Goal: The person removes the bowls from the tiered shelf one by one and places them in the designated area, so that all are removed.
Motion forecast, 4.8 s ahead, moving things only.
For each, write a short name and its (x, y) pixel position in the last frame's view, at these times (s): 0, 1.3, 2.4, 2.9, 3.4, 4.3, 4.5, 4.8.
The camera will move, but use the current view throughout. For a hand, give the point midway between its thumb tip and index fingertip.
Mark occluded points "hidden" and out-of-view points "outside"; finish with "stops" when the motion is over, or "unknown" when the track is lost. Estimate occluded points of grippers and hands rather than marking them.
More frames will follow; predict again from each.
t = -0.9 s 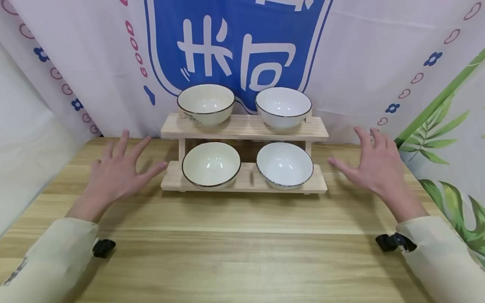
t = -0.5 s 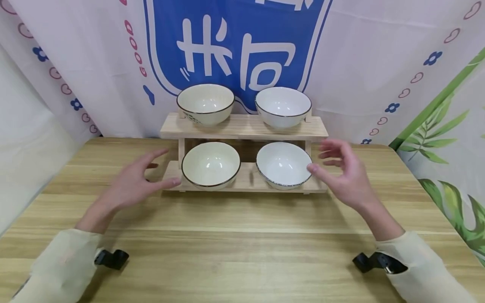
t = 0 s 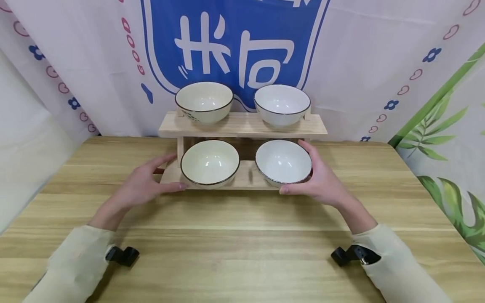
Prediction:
white bowl with speckled rim: (283, 163) (283, 164) (268, 197) (246, 217) (217, 225) (185, 231) (183, 231) (177, 229)
right hand: (284, 163) (282, 163) (267, 195) (247, 212) (219, 219) (190, 223) (186, 222) (180, 221)

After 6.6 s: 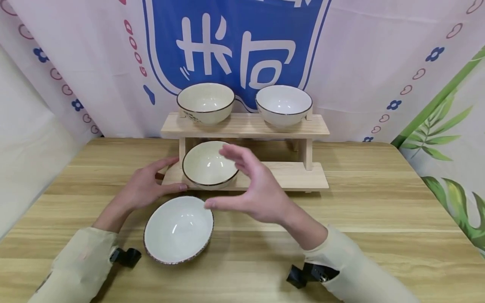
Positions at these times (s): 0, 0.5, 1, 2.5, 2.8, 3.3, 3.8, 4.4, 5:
cream bowl with brown rim: (210, 165) (210, 165) (212, 165) (213, 167) (217, 169) (226, 175) (236, 191) (242, 211) (248, 223)
right hand: (209, 173) (224, 164) (217, 162) (212, 164) (217, 166) (227, 173) (236, 189) (242, 206) (247, 219)

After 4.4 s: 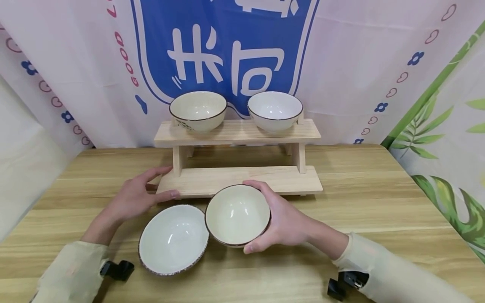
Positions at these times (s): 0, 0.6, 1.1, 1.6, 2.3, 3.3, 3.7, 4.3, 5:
cream bowl with brown rim: (237, 216) (244, 229) (243, 231) stops
right hand: (237, 212) (243, 224) (244, 228) (243, 231) (251, 201) (290, 119) (284, 112) (273, 109) (273, 107)

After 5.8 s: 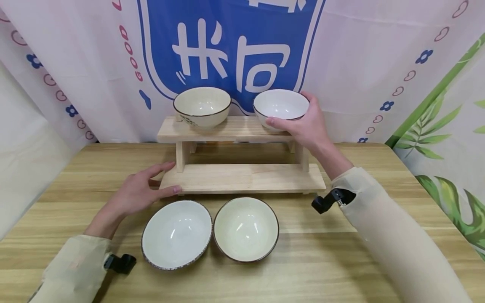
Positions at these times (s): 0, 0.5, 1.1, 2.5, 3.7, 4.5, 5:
white bowl with brown rim: (281, 109) (291, 116) (303, 141) (315, 221) (312, 230) stops
right hand: (279, 105) (290, 111) (302, 138) (314, 217) (313, 226) (275, 155) (253, 123)

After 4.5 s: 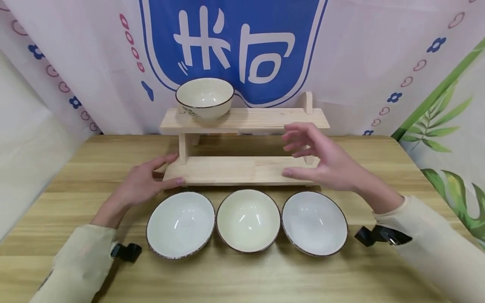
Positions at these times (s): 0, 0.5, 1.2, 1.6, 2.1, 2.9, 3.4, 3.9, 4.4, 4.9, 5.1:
cream bowl with leaf pattern: (205, 98) (205, 98) (205, 98) (205, 98) (205, 98) (203, 98) (204, 102) (222, 110) (249, 121) (273, 133) (289, 139)
right hand: (278, 149) (256, 115) (229, 99) (220, 94) (211, 91) (203, 92) (205, 96) (222, 104) (248, 115) (273, 127) (286, 133)

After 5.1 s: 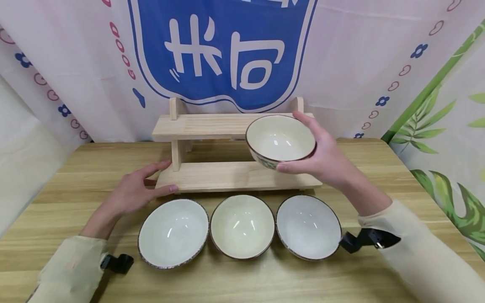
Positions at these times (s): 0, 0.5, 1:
cream bowl with leaf pattern: (280, 143) (325, 158) (361, 187)
right hand: (278, 137) (322, 155) (360, 185)

